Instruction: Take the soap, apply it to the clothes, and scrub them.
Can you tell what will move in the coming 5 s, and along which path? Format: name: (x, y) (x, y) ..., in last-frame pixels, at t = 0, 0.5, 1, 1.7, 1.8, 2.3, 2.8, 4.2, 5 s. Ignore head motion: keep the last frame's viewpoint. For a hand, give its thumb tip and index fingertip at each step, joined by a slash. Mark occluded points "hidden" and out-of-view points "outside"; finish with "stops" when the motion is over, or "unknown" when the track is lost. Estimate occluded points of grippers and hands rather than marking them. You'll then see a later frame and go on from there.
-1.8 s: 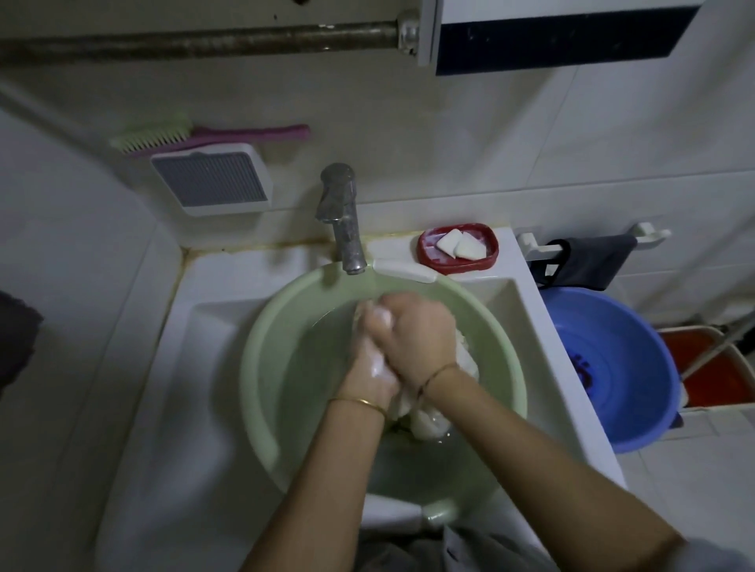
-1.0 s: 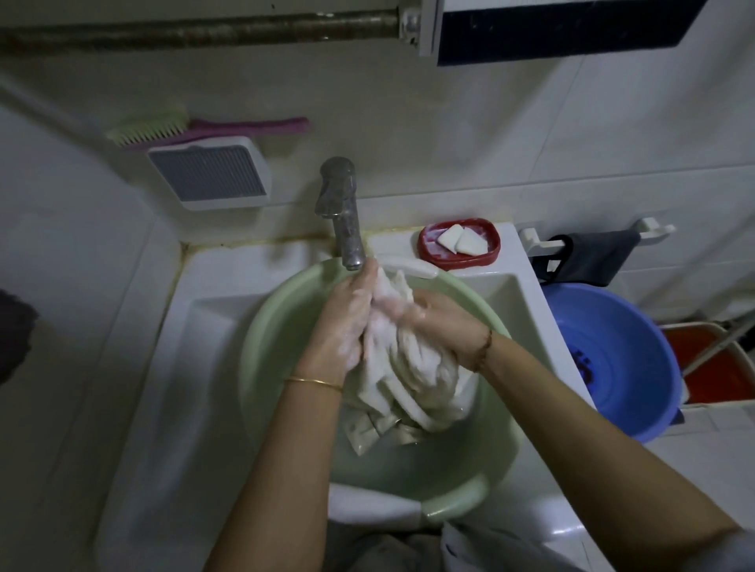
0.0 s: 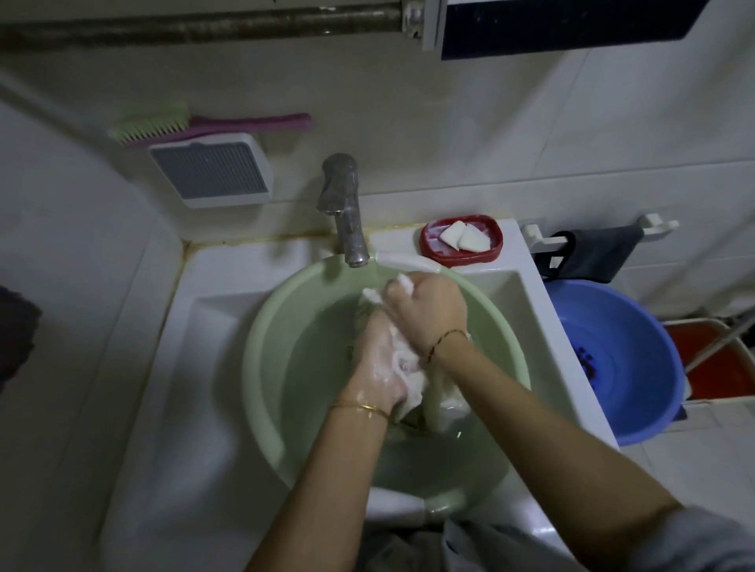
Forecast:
white garment: (415, 372) (424, 382) (422, 352) (414, 341) (418, 376) (422, 362) (417, 334) (423, 361) (433, 347)
left hand: (387, 296)/(410, 306) (386, 293)/(414, 300) (388, 283)/(394, 294) (365, 271)/(378, 307) (368, 278)/(404, 298) (407, 296)/(427, 304) (350, 263)/(343, 269) (398, 335)/(427, 339) (398, 289)/(417, 305)
right hand: (387, 278)/(403, 310) (378, 302)/(395, 331) (397, 333)/(398, 326) (412, 269)/(417, 293) (364, 293)/(381, 325) (408, 285)/(412, 306) (419, 306)/(417, 307) (395, 332)/(405, 346) (434, 259)/(418, 288)

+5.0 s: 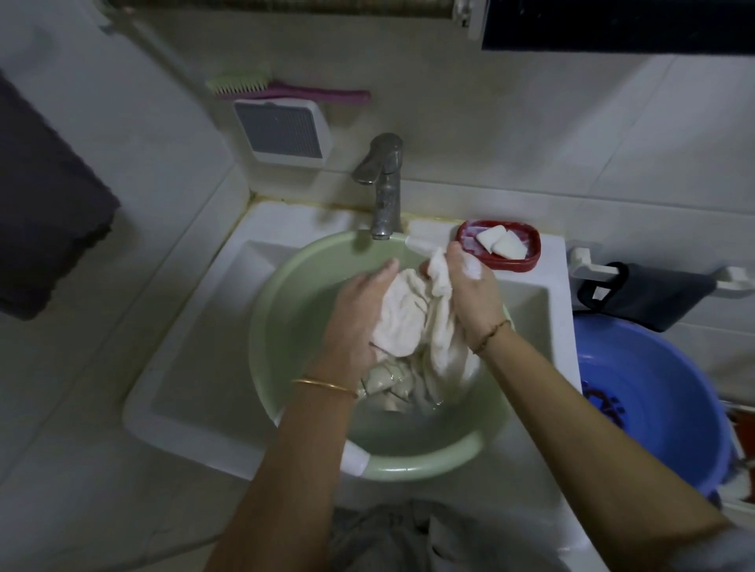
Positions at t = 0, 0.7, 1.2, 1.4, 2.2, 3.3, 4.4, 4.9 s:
white garment: (422, 324) (419, 324) (410, 327) (401, 315) (412, 362) (389, 322) (382, 315) (390, 327)
left hand: (401, 261)/(415, 280) (367, 252)/(365, 272) (359, 240)/(364, 241) (333, 224)/(340, 230) (381, 269)/(404, 276) (382, 279)/(365, 258) (359, 258)/(357, 253) unknown
right hand: (447, 244)/(426, 268) (469, 238)/(440, 265) (423, 293)/(430, 292) (429, 290)/(442, 300) (385, 265)/(391, 294) (417, 295)/(424, 269) (451, 298)/(424, 280) unknown

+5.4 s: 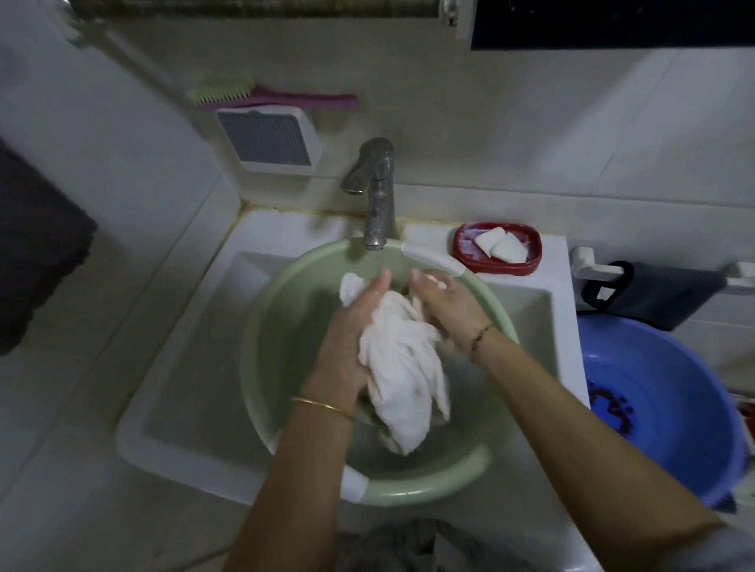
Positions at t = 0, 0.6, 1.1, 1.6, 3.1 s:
white garment: (399, 360) (386, 342) (406, 390) (413, 375) (413, 378)
left hand: (391, 280)/(400, 291) (364, 287)/(371, 296) unknown
right hand: (408, 272)/(408, 291) (455, 279)/(455, 279) (368, 300)/(381, 333) (402, 271)/(403, 297) (399, 284)/(413, 298)

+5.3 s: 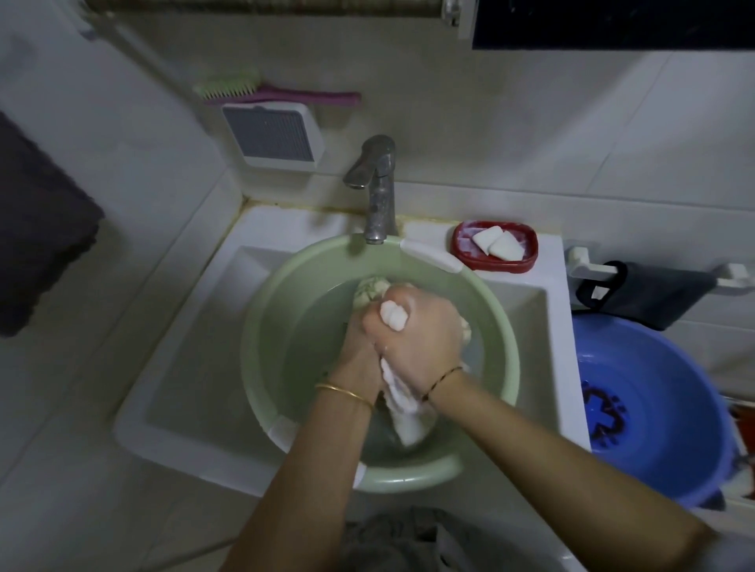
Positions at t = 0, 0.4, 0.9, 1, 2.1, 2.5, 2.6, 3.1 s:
white garment: hidden (388, 352) (408, 333) (408, 337) (398, 362) (394, 371) (413, 364) (404, 362)

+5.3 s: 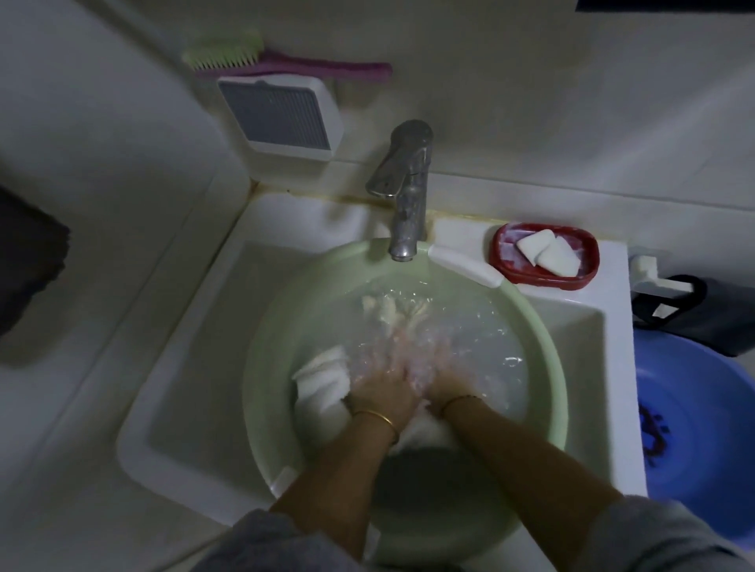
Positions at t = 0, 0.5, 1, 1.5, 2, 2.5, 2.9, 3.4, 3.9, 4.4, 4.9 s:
white garment: (383, 401) (413, 395) (390, 391) (399, 408) (400, 381) (394, 402) (388, 392) (426, 333) (408, 312) (397, 372) (385, 373)
left hand: (409, 381)/(397, 353) (418, 392)/(401, 328) unknown
right hand: (420, 376)/(423, 354) (441, 336)/(447, 306) (452, 370)/(449, 349) (401, 346)/(389, 339) (450, 342)/(463, 353) (415, 349)/(419, 349) (384, 342)/(419, 304) (457, 206)/(424, 235) (483, 210)/(470, 225) (423, 362)/(451, 338) (420, 362)/(425, 346)

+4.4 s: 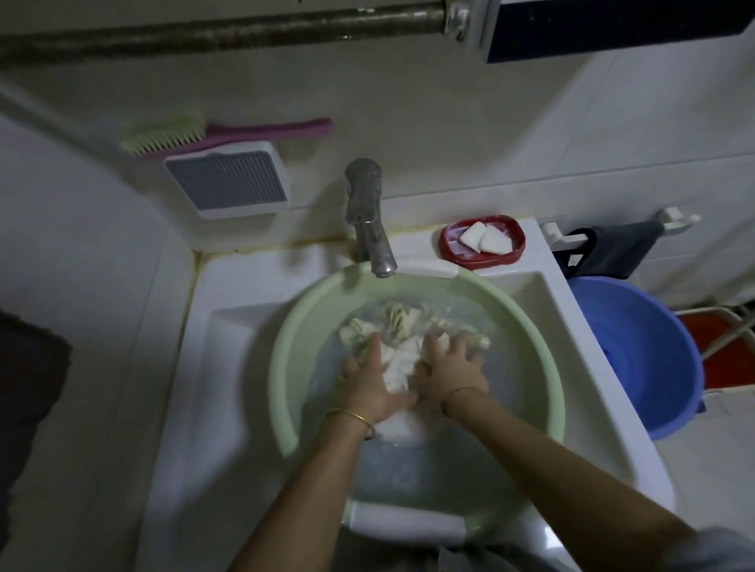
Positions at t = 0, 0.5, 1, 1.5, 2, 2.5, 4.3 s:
white garment: (403, 383) (393, 388) (392, 391) (392, 392) (375, 372) (392, 386) (377, 393)
left hand: (417, 388)/(370, 328) (400, 370)/(398, 360) (364, 331)/(360, 292) (394, 380)/(367, 350) (372, 321)/(386, 343) (382, 327)/(386, 336) (370, 335)/(377, 341)
right hand: (422, 365)/(435, 336) (419, 367)/(416, 352) (373, 347)/(385, 357) (405, 365)/(406, 325) (391, 352)/(394, 340) (395, 316)/(405, 324) (403, 352)/(396, 338)

